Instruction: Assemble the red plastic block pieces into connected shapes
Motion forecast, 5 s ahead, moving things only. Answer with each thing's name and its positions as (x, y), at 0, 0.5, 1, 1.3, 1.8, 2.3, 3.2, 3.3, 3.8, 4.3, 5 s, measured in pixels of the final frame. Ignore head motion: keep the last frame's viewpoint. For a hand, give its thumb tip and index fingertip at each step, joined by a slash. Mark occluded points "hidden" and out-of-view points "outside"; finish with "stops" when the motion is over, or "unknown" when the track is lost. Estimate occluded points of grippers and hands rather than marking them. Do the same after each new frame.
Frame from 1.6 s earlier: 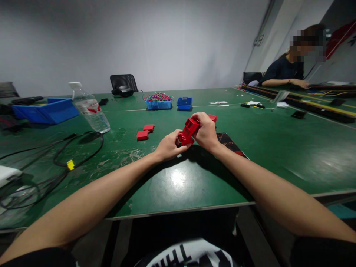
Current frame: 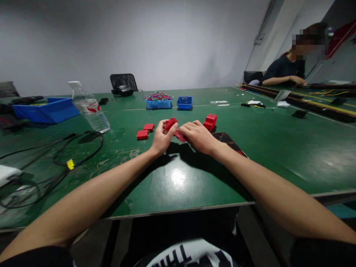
red U-shaped plastic block: (174, 130) (173, 128) (183, 131) (184, 133) (182, 135) (181, 135) (179, 139) (179, 138) (179, 135) (178, 134) (163, 125)
flat red plastic cover piece: (142, 134) (142, 134) (142, 134) (142, 134) (158, 136) (170, 137) (179, 142) (180, 143) (186, 147) (186, 147) (183, 141)
flat red plastic cover piece: (149, 127) (149, 127) (149, 127) (149, 127) (150, 126) (173, 132) hidden hidden hidden hidden (184, 130)
left hand: (177, 125)/(172, 124) (174, 124)/(167, 128) (188, 141)/(184, 134) (173, 124)/(173, 123) (161, 130)/(151, 126) (175, 137)/(176, 129) (176, 129)/(178, 133) (174, 123)/(179, 130) (187, 155)/(181, 119) (187, 151)/(178, 122) (176, 127)/(165, 122)
right hand: (185, 135)/(181, 136) (185, 136)/(181, 123) (187, 125)/(184, 122) (187, 126)/(183, 122) (185, 129)/(179, 124) (185, 129)/(178, 124) (181, 131)/(175, 125) (181, 131)/(175, 125) (184, 127)/(180, 122) (179, 131)/(178, 121) (177, 147)/(178, 144)

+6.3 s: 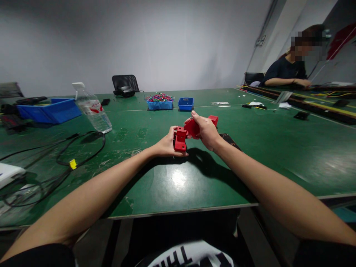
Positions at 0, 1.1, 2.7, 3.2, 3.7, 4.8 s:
red U-shaped plastic block: (180, 139) (182, 143) hidden (182, 144) (182, 142) (176, 133)
flat red plastic cover piece: (191, 128) (190, 128) (185, 129) stops
right hand: (190, 108)/(187, 124) (192, 108)/(186, 125) (182, 132)/(180, 122) (182, 139)/(180, 129) (184, 140)/(181, 130) (182, 131)/(183, 131)

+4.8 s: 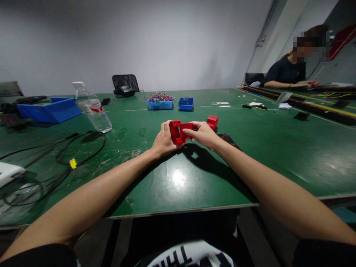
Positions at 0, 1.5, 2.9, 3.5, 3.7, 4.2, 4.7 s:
right hand: (182, 131)/(183, 131) (177, 133)/(179, 120) (177, 135)/(184, 130) (178, 132)/(179, 131) (179, 129)/(178, 127) (184, 122)/(183, 122) (179, 128)/(185, 123)

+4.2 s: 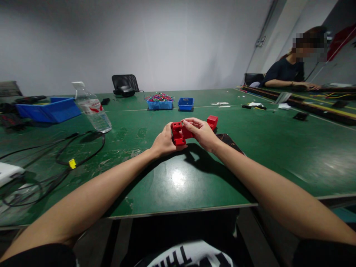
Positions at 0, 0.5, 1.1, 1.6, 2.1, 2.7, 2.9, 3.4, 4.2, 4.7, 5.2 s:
left hand: (187, 147)/(176, 124) (187, 148)/(177, 124) (187, 149)/(178, 124) (188, 150)/(180, 124) (188, 150)/(179, 124) (188, 152)/(181, 125) (188, 152)/(180, 125) (191, 152)/(183, 130) (189, 148)/(180, 125) (191, 149)/(179, 126) (192, 152)/(183, 127)
right hand: (184, 122)/(182, 122) (179, 128)/(185, 124) (182, 125)/(182, 119) (182, 125)/(181, 121) (183, 120)/(181, 123) (182, 125)/(182, 122) (184, 122)/(181, 121) (187, 125)/(184, 121) (188, 120)/(185, 120) (187, 122)/(184, 121) (185, 122)/(183, 123)

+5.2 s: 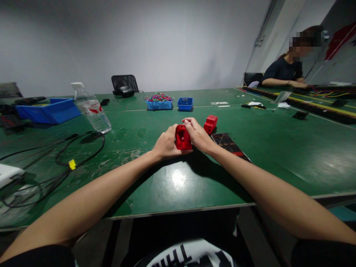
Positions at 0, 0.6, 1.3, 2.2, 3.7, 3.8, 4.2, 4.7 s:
flat red plastic cover piece: hidden hidden (187, 135) (188, 138) (191, 124) (190, 124) (193, 127) (194, 125)
right hand: (185, 122)/(182, 123) (177, 131)/(179, 130) (190, 143)/(183, 132) (186, 141)/(189, 135) (194, 115)/(190, 123) (192, 116)/(190, 123) (187, 121)/(190, 123) (194, 117)/(190, 123)

